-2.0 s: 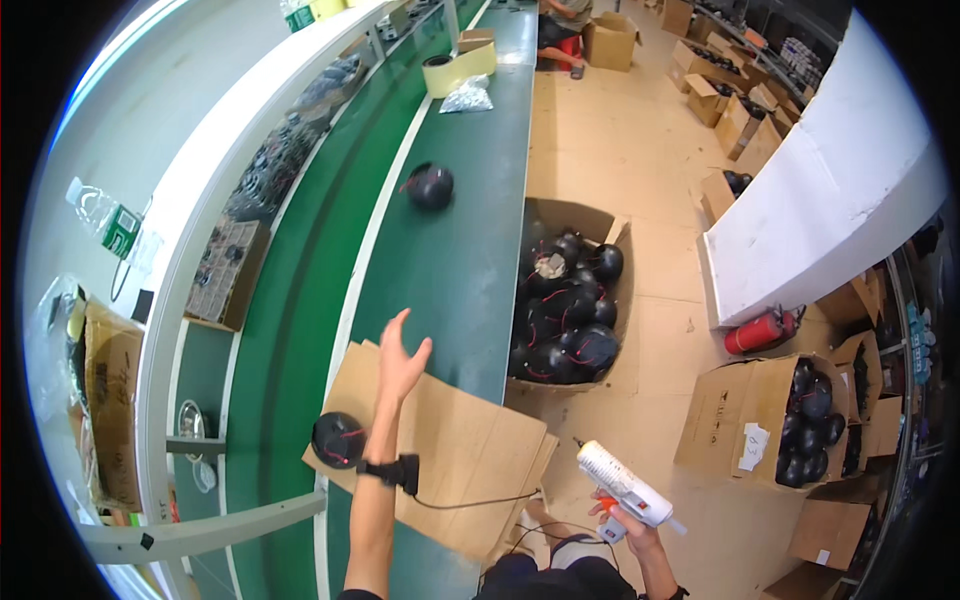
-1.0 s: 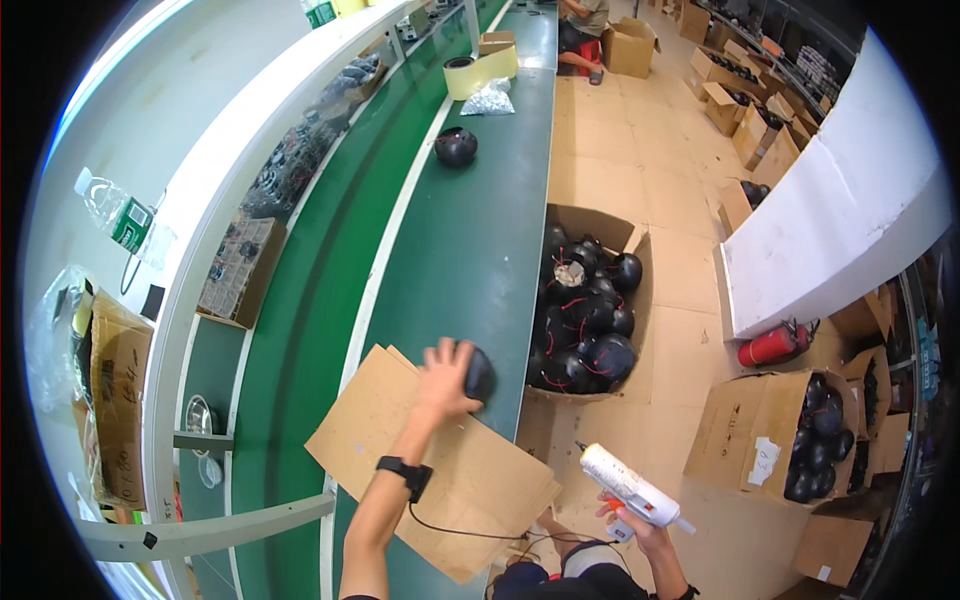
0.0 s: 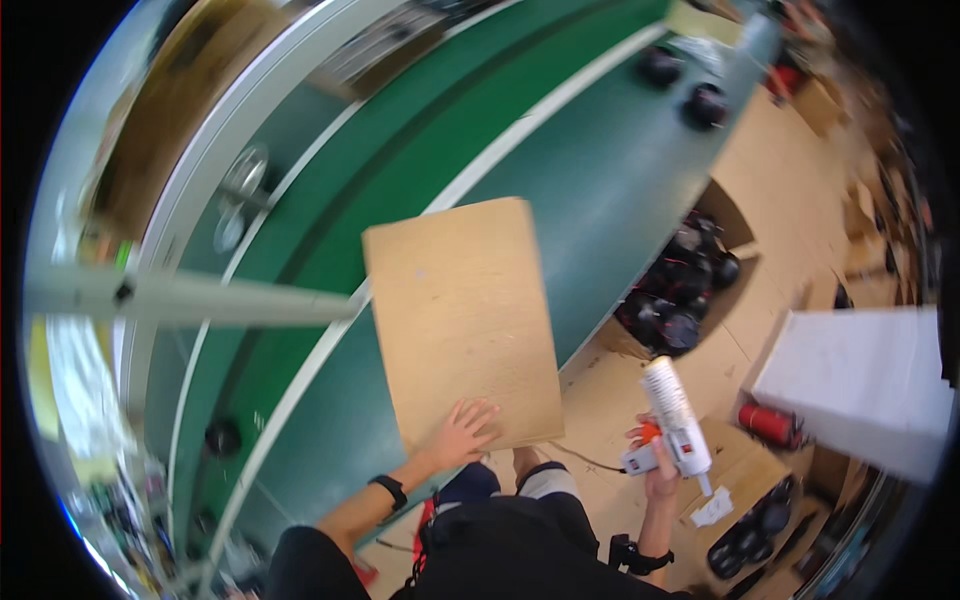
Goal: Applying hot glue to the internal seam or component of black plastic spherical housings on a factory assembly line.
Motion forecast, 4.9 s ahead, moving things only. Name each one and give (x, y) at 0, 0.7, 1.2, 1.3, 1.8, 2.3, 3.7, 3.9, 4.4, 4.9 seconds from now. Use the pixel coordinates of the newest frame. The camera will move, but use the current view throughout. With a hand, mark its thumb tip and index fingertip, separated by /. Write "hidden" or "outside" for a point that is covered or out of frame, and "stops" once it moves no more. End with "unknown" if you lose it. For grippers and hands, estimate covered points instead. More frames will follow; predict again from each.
white hot glue gun: (677, 420) (584, 415) (621, 405) (644, 387) (734, 365) (685, 351) (496, 465) (470, 457) (453, 494) (431, 516)
black spherical housing: (222, 436) (222, 436) (222, 436) (222, 436) (222, 436) (222, 436) (261, 445) (341, 499) stops
glue-spotted cardboard sheet: (465, 330) (395, 458) (449, 433) (455, 428) (460, 396) (446, 387) (376, 472) stops
brown cardboard sheet: hidden (378, 450) (378, 450) (378, 450) (378, 450) (411, 521) hidden hidden hidden hidden
left hand: (480, 455)/(500, 428) (353, 503)/(318, 512) (409, 510)/(401, 510) (426, 502)/(416, 502) (461, 506)/(465, 505) (447, 492)/(445, 482) (298, 459)/(239, 427) (389, 511)/(322, 474) (354, 516)/(342, 502) (334, 479)/(340, 473)
right hand: (652, 439)/(647, 417) (576, 454)/(565, 420) (607, 438)/(599, 405) (633, 422)/(627, 389) (719, 390)/(716, 366) (672, 383)/(666, 354) (490, 495)/(492, 472) (470, 487)/(467, 473) (459, 536)/(450, 517) (437, 537)/(426, 521)

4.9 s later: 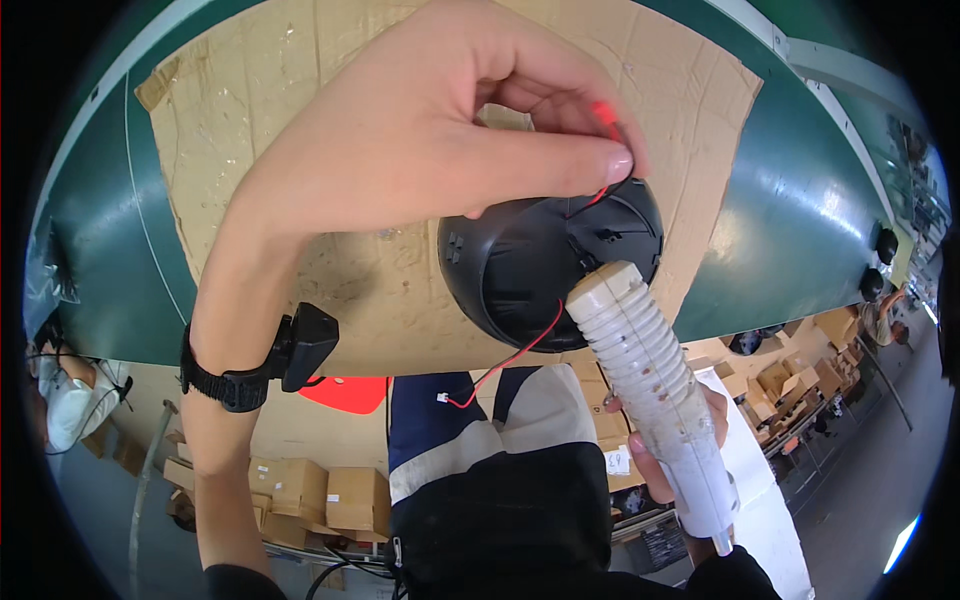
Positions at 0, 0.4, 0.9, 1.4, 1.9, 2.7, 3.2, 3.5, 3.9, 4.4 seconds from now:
white hot glue gun: (654, 390) (646, 392) (650, 404) (643, 405) (643, 404) (648, 402) (651, 403) (640, 408) (660, 416) (657, 419)
black spherical housing: (549, 255) (449, 214) (361, 206) (450, 225) (459, 215) (498, 205) (483, 213) (464, 209) (458, 221) (419, 221)
left hand: (577, 160)/(590, 160) (582, 132)/(591, 135) (545, 241)/(613, 236) (685, 166)/(661, 161) (685, 158)/(665, 155) (426, 327)/(475, 328) (418, 330)/(460, 337) (473, 174)/(552, 159) (474, 164)/(535, 141) (453, 190)/(497, 152)
right hand: (624, 429)/(626, 391) (614, 410)/(631, 394) (606, 422)/(622, 399) (602, 426)/(622, 401) (606, 419)/(631, 400) (610, 431)/(631, 404) (612, 426)/(639, 401) (610, 427)/(634, 402) (614, 438)/(638, 412) (614, 437)/(640, 407)

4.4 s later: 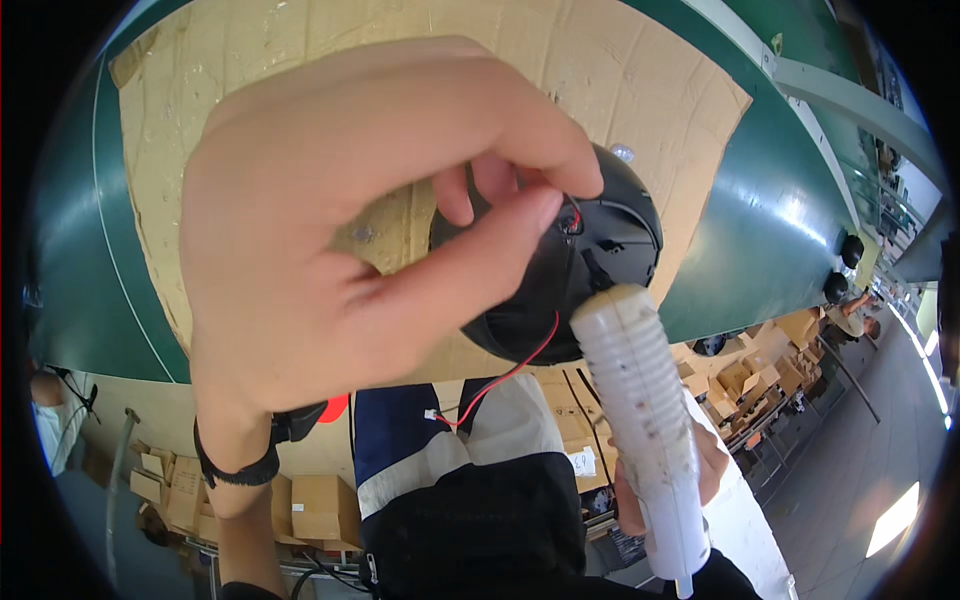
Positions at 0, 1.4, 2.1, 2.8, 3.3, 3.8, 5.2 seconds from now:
white hot glue gun: (648, 424) (698, 444) (699, 442) (690, 450) (690, 448) (679, 450) (610, 422)
black spherical housing: (547, 252) (588, 235) (588, 234) (598, 217) (592, 222) (583, 229) (532, 221)
left hand: (483, 200)/(547, 164) (502, 415)/(517, 374) (504, 415)/(516, 376) (524, 299)/(553, 275) (493, 308)/(522, 282) (461, 251)/(494, 194) (466, 227)/(474, 188)
right hand: (607, 444)/(631, 414) (656, 517)/(669, 476) (646, 513)/(687, 457) (634, 526)/(679, 482) (628, 526)/(689, 472) (630, 500)/(678, 432) (591, 431)/(587, 415)

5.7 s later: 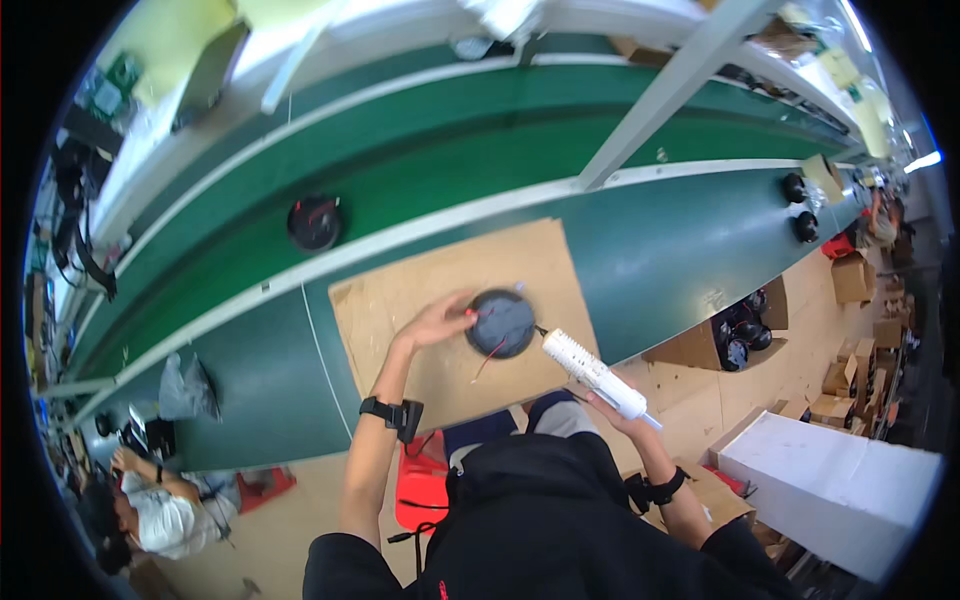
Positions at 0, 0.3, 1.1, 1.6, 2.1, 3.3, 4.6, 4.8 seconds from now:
white hot glue gun: (594, 375) (628, 359) (753, 389) (723, 329) (714, 347) (644, 337) stops
black spherical housing: (499, 322) (489, 320) (700, 211) (736, 203) (767, 196) stops
black spherical housing: (315, 223) (315, 223) (315, 223) (315, 223) (353, 213) (567, 290) (538, 297) (539, 297)
left hand: (473, 318)/(469, 293) (450, 316)/(450, 290) (675, 234)/(659, 218) (441, 259)/(440, 257) (342, 222)/(323, 226) (558, 282)/(567, 277) (569, 265)/(557, 273) (569, 264)/(559, 270)
right hand: (585, 397)/(585, 378) (618, 384)/(614, 359) (741, 399)/(743, 379) (710, 356)/(712, 339) (699, 371)/(697, 356) (649, 351)/(640, 338) stops

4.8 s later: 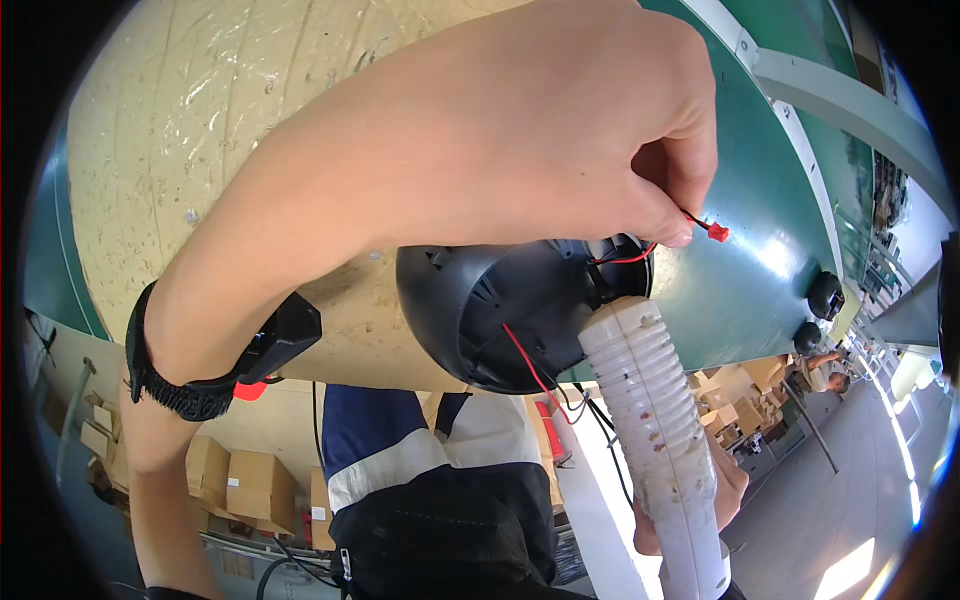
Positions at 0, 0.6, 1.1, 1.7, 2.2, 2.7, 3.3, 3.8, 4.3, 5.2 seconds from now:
white hot glue gun: (660, 441) (658, 444) (658, 444) (657, 447) (657, 444) (650, 430) (677, 439) (717, 428) (657, 461) (658, 461)
black spherical housing: (522, 285) (537, 277) (525, 247) (539, 269) (553, 268) (547, 267) (514, 266) (522, 266) (531, 263) (529, 260)
left hand: (709, 220)/(652, 195) (556, 265)/(602, 249) (474, 395)/(516, 364) (538, 205)/(580, 187) (544, 201)/(581, 186) (532, 201)/(565, 181) (462, 420)/(526, 383) (499, 435)/(507, 417) (470, 435)/(475, 418) (458, 447)/(471, 420)
right hand: (622, 476)/(647, 444) (612, 484)/(642, 448) (620, 480)/(647, 447) (618, 480)/(645, 445) (613, 467)/(637, 437) (616, 442)/(642, 417) (623, 470)/(649, 434) (670, 468)/(676, 425) (620, 474)/(644, 455) (624, 473)/(651, 460)

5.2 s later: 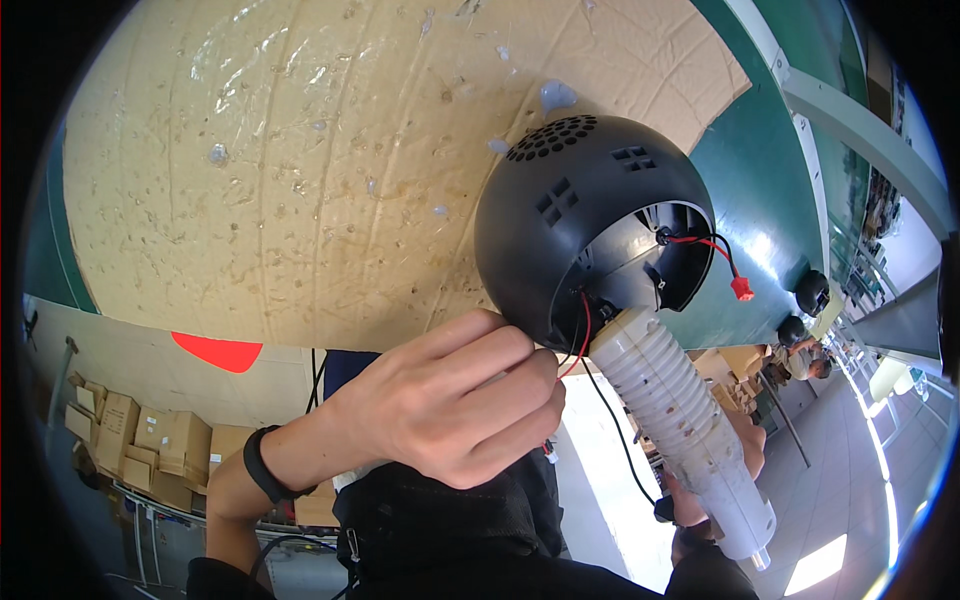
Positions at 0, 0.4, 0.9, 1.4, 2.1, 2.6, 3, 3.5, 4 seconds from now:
white hot glue gun: (682, 427) (676, 431) (670, 435) (670, 435) (610, 445) (542, 408) (484, 369) (625, 331) (495, 164)
black spherical housing: (593, 234) (590, 234) (602, 231) (602, 231) (605, 234) (585, 223) (512, 166) (452, 80) (261, 329)
left hand: (511, 415)/(533, 387) (546, 387)/(538, 359) (578, 253)/(602, 197) (527, 200)/(553, 135) (521, 184)/(558, 139) (544, 168)/(573, 86) (479, 120)/(512, 61) (402, 30)/outside (216, 419)/(175, 345)
right hand: (652, 439)/(675, 426) (642, 447)/(663, 432) (639, 455)/(662, 435) (636, 461)/(658, 437) (578, 461)/(584, 442) (524, 428)/(536, 405) (478, 405)/(497, 380) (581, 362)/(611, 347) (509, 233)/(528, 185)

